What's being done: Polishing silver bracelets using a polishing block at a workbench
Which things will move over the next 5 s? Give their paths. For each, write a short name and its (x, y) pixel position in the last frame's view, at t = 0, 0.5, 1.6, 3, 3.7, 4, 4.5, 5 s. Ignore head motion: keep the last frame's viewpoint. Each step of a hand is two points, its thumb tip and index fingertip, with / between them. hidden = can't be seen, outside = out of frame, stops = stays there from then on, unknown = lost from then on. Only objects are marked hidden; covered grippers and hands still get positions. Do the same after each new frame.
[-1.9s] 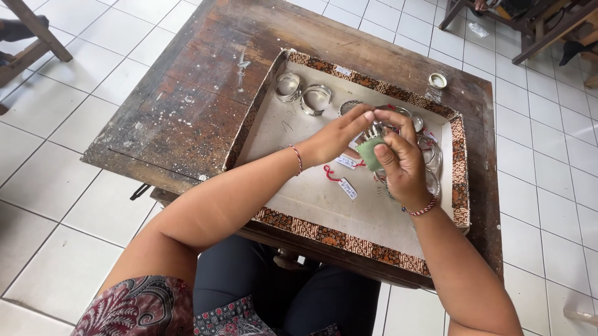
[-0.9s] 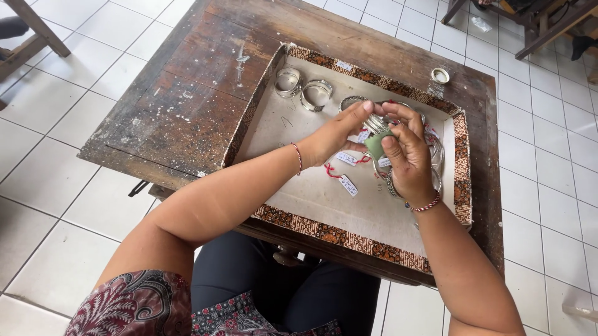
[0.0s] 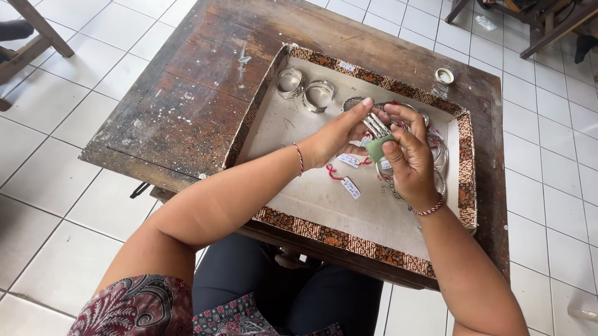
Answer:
left hand: (370, 98)/(388, 116) (371, 102)/(385, 105) (379, 105)/(382, 107) (374, 101)/(378, 104) (377, 111)/(379, 117) (379, 108)/(376, 106) (368, 95)/(381, 111) (367, 96)/(387, 115)

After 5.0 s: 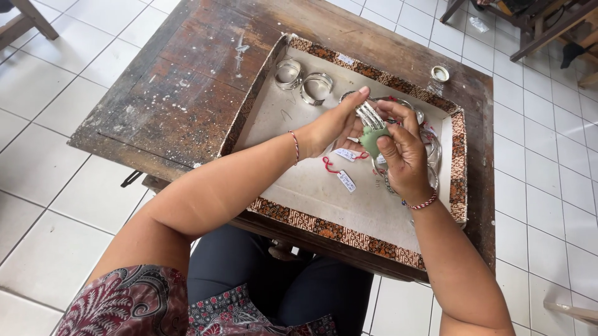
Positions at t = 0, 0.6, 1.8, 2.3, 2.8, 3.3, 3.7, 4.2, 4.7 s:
left hand: (366, 89)/(385, 109) (370, 92)/(380, 113) (382, 107)/(372, 111) (378, 107)/(379, 113) (375, 103)/(382, 115) (368, 100)/(375, 110) (386, 107)/(376, 111) (368, 99)/(381, 120) (361, 90)/(378, 117)

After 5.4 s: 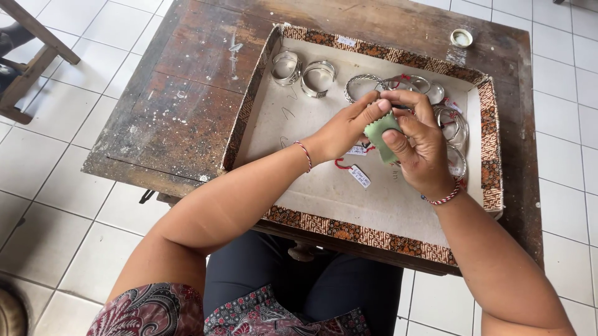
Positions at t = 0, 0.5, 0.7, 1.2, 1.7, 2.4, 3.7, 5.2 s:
left hand: (388, 103)/(388, 99) (383, 95)/(395, 97) (367, 87)/(386, 101) (389, 95)/(384, 92) (387, 106)/(388, 98) (371, 87)/(392, 107) (372, 82)/(398, 112) (379, 86)/(393, 95)

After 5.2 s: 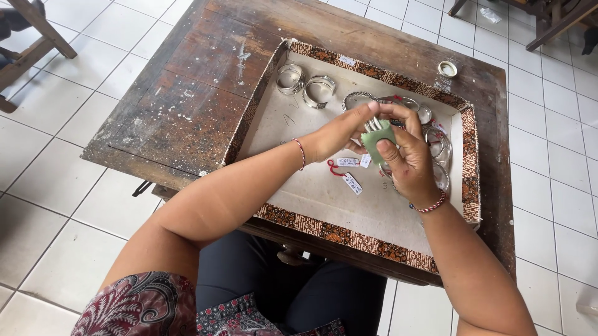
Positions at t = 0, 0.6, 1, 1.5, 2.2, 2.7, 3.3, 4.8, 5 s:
green polishing cloth: (377, 142) (380, 139) (378, 137) (381, 135) (381, 138) (380, 136) (384, 132) (381, 139) (380, 136)
left hand: (376, 101)/(387, 112) (371, 97)/(389, 113) (368, 94)/(387, 109) (370, 99)/(380, 110) (382, 118)/(386, 116) (381, 110)/(386, 111) (370, 100)/(382, 109) (382, 118)/(384, 117) (368, 97)/(381, 116)

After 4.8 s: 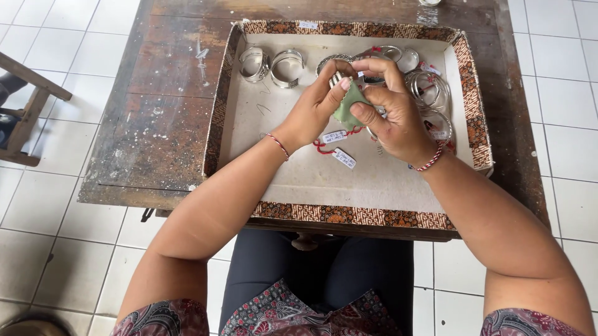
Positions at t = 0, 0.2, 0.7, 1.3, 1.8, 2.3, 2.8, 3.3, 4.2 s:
ridged silver cuff bracelet: (339, 82) (337, 88) (337, 92) (344, 84) (342, 84) (344, 82) (347, 80) (344, 87) (354, 81)
left hand: (346, 82)/(354, 77) (326, 62)/(350, 77) (329, 65)/(352, 75) (355, 82)/(363, 74) (352, 78)/(360, 70) (350, 78)/(360, 73) (350, 78)/(360, 73) (346, 69)/(355, 69) (349, 77)/(358, 69)

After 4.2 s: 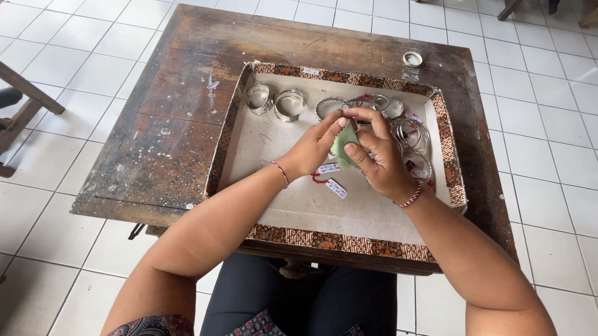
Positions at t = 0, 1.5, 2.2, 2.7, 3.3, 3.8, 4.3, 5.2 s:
ridged silver cuff bracelet: (349, 123) (345, 120) (339, 129) (342, 123) (344, 117) (339, 126) stops
left hand: (345, 119)/(352, 113) (348, 114)/(349, 110) (338, 109)/(347, 106) (346, 120)/(352, 113) (349, 114)/(350, 109) (332, 101)/(349, 106) (329, 101)/(348, 111) (337, 106)/(350, 106)
right hand: (348, 146)/(345, 150) (349, 143)/(344, 145) (348, 142)/(345, 144) (350, 142)/(339, 137) (349, 143)/(345, 148) (351, 142)/(344, 143) (350, 141)/(345, 143) (347, 143)/(349, 145)

